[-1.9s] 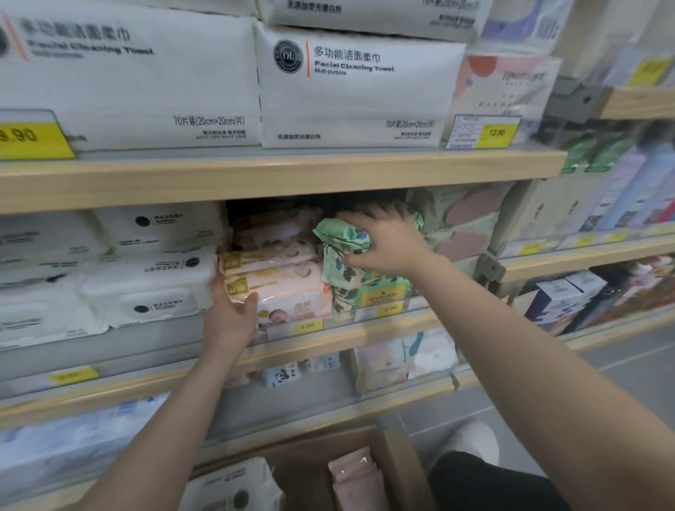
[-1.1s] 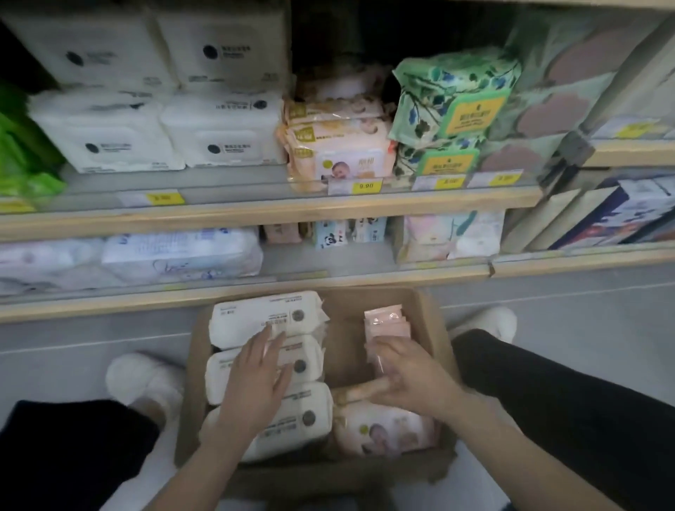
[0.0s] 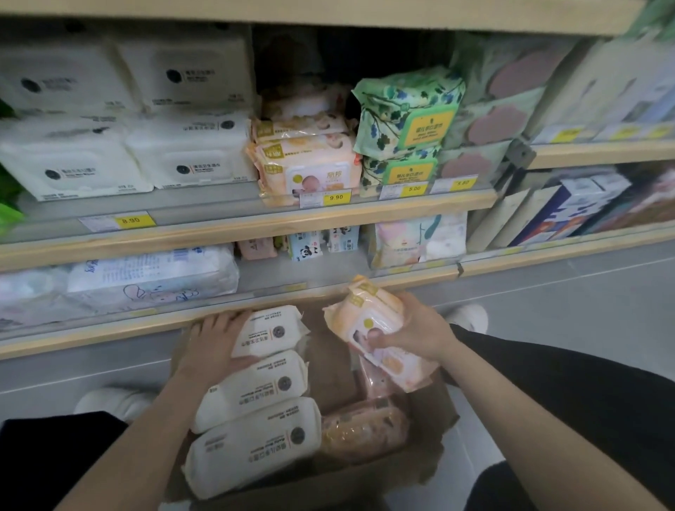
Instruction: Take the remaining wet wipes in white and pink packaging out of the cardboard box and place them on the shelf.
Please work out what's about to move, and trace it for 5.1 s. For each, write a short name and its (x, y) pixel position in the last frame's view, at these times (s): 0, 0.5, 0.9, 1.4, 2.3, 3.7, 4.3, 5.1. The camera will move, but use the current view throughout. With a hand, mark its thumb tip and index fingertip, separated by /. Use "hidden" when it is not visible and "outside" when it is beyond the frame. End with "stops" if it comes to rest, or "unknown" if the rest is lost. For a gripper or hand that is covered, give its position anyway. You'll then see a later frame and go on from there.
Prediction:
peach-pink baby wipes pack: (382, 335) (376, 331) (377, 309) (293, 204) (242, 171) (233, 193) (260, 99) (304, 96)
white wet wipes pack: (253, 335) (250, 337) (246, 325) (112, 226) (60, 182) (57, 187) (43, 185) (43, 185)
left hand: (258, 358)/(246, 312) (267, 355)/(259, 305) (258, 349)/(251, 291) (105, 253)/(92, 178) (68, 195)/(64, 131) (49, 214)/(27, 151) (214, 144)/(194, 99) (233, 167)/(213, 114)
right hand: (367, 339)/(385, 297) (361, 332)/(379, 298) (361, 316)/(380, 278) (277, 212)/(303, 161) (226, 187)/(247, 126) (215, 209)/(230, 146) (259, 124)/(241, 61) (272, 127)/(263, 57)

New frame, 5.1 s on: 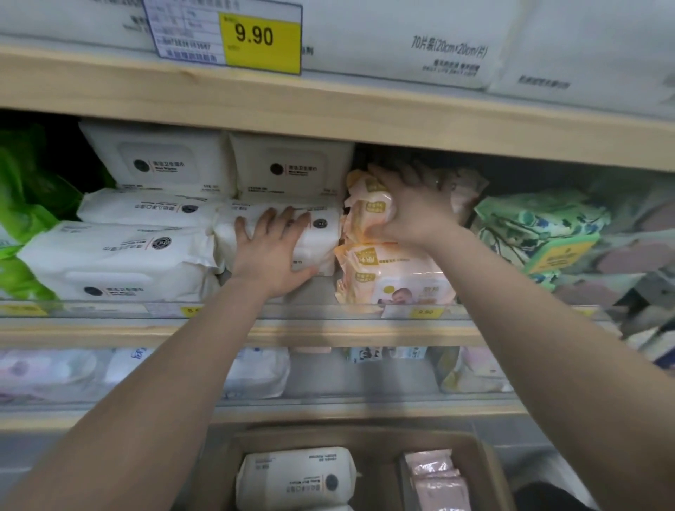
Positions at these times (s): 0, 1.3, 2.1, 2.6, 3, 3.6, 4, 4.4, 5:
white wet wipes pack: hidden outside outside (439, 480) (355, 335) (248, 256) (266, 263) (262, 263) (278, 272)
white wet wipes pack: hidden outside outside outside (114, 443) (68, 387) (69, 395) (87, 387) (121, 387)
left hand: (316, 264)/(306, 208) outside outside outside/(344, 503) (160, 469)/(181, 348) (107, 404)/(111, 298) (108, 415)/(116, 306) (122, 407)/(134, 302) (142, 416)/(158, 305)
right hand: (368, 229)/(372, 161) outside/(279, 500) outside/(427, 454) outside/(444, 413) (358, 373)/(359, 265) (254, 282)/(232, 211) (271, 287)/(250, 222) (266, 281)/(242, 221) (225, 352)/(219, 247)

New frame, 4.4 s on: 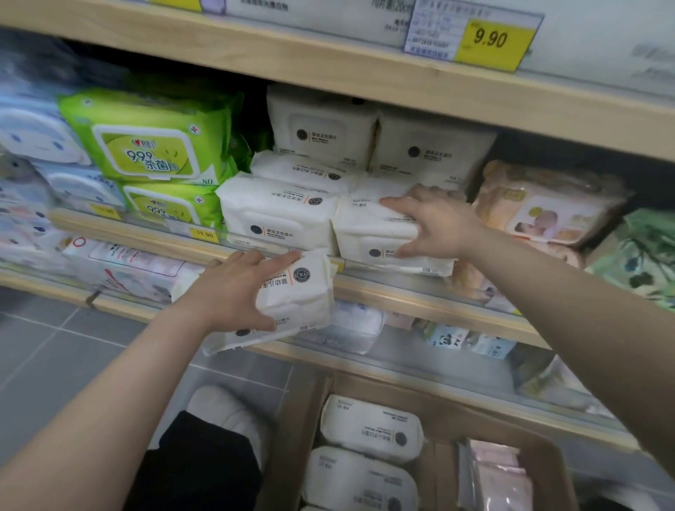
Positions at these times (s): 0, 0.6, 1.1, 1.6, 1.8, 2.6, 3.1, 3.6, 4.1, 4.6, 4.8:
white wet wipes pack: (393, 233) (403, 245) stops
white wet wipes pack: (256, 299) (281, 304) (333, 241) (316, 164) (310, 154) (300, 140) (297, 146) stops
white wet wipes pack: (361, 482) (361, 482) (361, 482) (361, 482) (361, 482) (361, 482) (361, 482) (361, 482) (357, 483) (372, 483) (422, 493)
left hand: (278, 320)/(298, 243) (296, 330)/(318, 249) (319, 251)/(238, 181) (284, 185)/(265, 158) (280, 194)/(252, 178) (292, 197)/(262, 180) (341, 370)/(331, 334) (335, 464)/(330, 411) (334, 460)/(331, 410) (332, 460)/(330, 408) (348, 437)/(346, 389)
right hand: (395, 249)/(382, 193) (368, 297)/(373, 211) (374, 258)/(405, 210) (326, 173)/(350, 133) (322, 185)/(349, 134) (335, 180)/(351, 117) (409, 395)/(408, 354) outside/(369, 465) outside/(366, 469) (371, 510)/(368, 447) outside/(428, 458)

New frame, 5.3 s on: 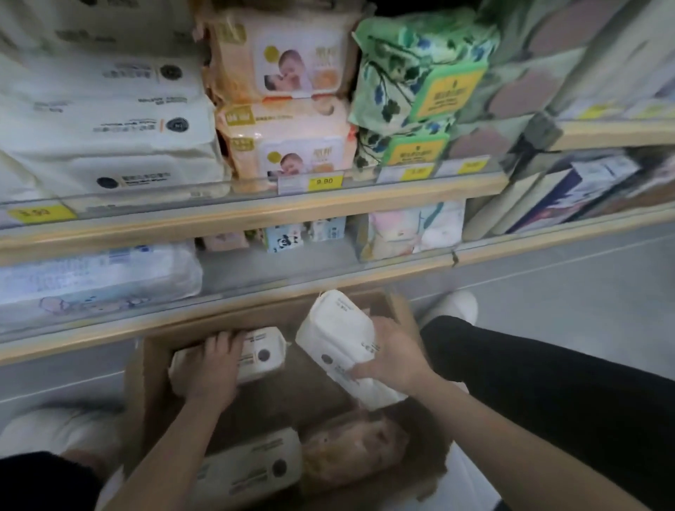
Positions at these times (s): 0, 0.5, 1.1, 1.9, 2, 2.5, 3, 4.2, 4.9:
white wet wipes pack: (353, 350) (356, 343) (292, 247) (56, 9) (62, 8) outside (71, 19) stops
white wet wipes pack: (228, 360) (234, 381) (92, 337) outside outside outside (34, 277) outside outside
left hand: (241, 380)/(242, 324) (237, 404)/(259, 347) (102, 415)/(98, 283) outside outside outside outside outside (161, 454)/(128, 402)
right hand: (343, 370)/(363, 320) (352, 367)/(368, 316) (300, 298)/(301, 191) (66, 93)/outside (64, 77)/outside (19, 71)/outside (11, 316)/outside outside (253, 472)/(232, 424)

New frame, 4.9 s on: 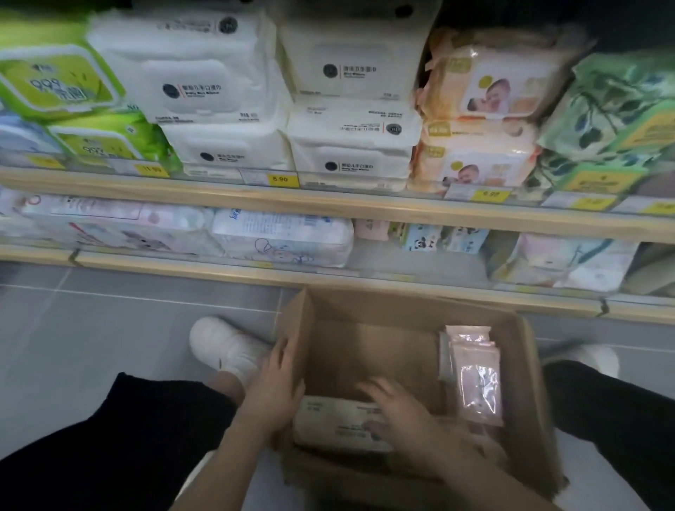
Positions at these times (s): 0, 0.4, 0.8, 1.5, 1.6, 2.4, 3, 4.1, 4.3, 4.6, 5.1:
white wet wipes pack: (346, 425) (343, 411) (346, 404) (520, 340) (560, 352) (570, 364) (516, 332) (483, 266) (434, 176) (334, 78) (343, 76)
peach-pink baby wipes pack: (464, 445) (464, 445) (464, 445) (464, 445) (464, 445) (400, 428) (385, 385) (308, 300) (249, 261) (215, 229) (257, 240)
left hand: (302, 377)/(290, 329) (303, 370)/(294, 325) (303, 368)/(295, 324) (425, 393)/(451, 364) (444, 430)/(471, 412) (423, 432)/(430, 391) (419, 379)/(376, 331) (340, 309)/(350, 215) (285, 271)/(281, 164) (252, 242)/(242, 128) (281, 262)/(301, 147)
right hand: (363, 421)/(353, 378) (360, 434)/(346, 378) (337, 425)/(336, 374) (516, 367)/(549, 311) (548, 377)/(586, 326) (559, 385)/(604, 350) (506, 352)/(543, 310) (476, 298)/(497, 215) (432, 215)/(431, 119) (350, 108)/(313, 23) (351, 192)/(329, 90)

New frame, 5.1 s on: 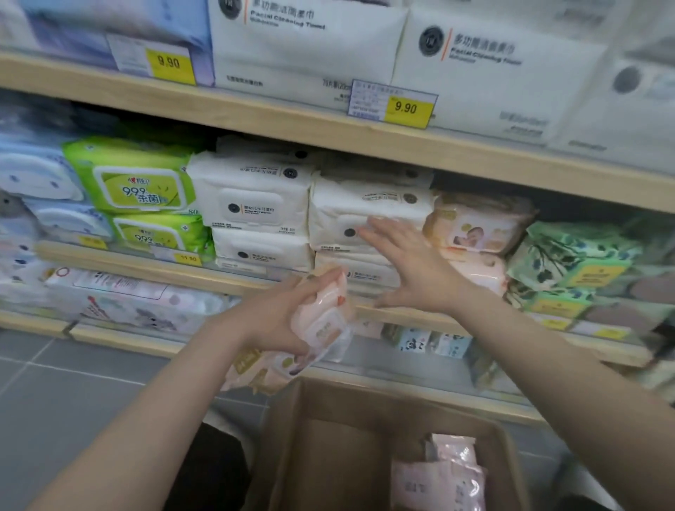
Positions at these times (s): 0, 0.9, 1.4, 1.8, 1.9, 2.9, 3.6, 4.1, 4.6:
peach-pink baby wipes pack: (295, 335) (431, 299) (445, 330) (482, 269) (469, 257) (478, 246) stops
left hand: (308, 355)/(339, 264) (400, 330)/(379, 262) (419, 346)/(415, 305) (439, 229)/(424, 198) (408, 216)/(406, 192) (398, 246)/(403, 208) (390, 253)/(403, 209) (422, 374)/(436, 343) (377, 439)/(386, 393)
right hand: (370, 300)/(361, 225) (449, 329)/(463, 284) (430, 362)/(426, 294) (468, 292)/(472, 244) (461, 279)/(463, 230) (447, 262)/(461, 222) (440, 262)/(457, 216) (491, 360)/(499, 324) (446, 485)/(455, 451)

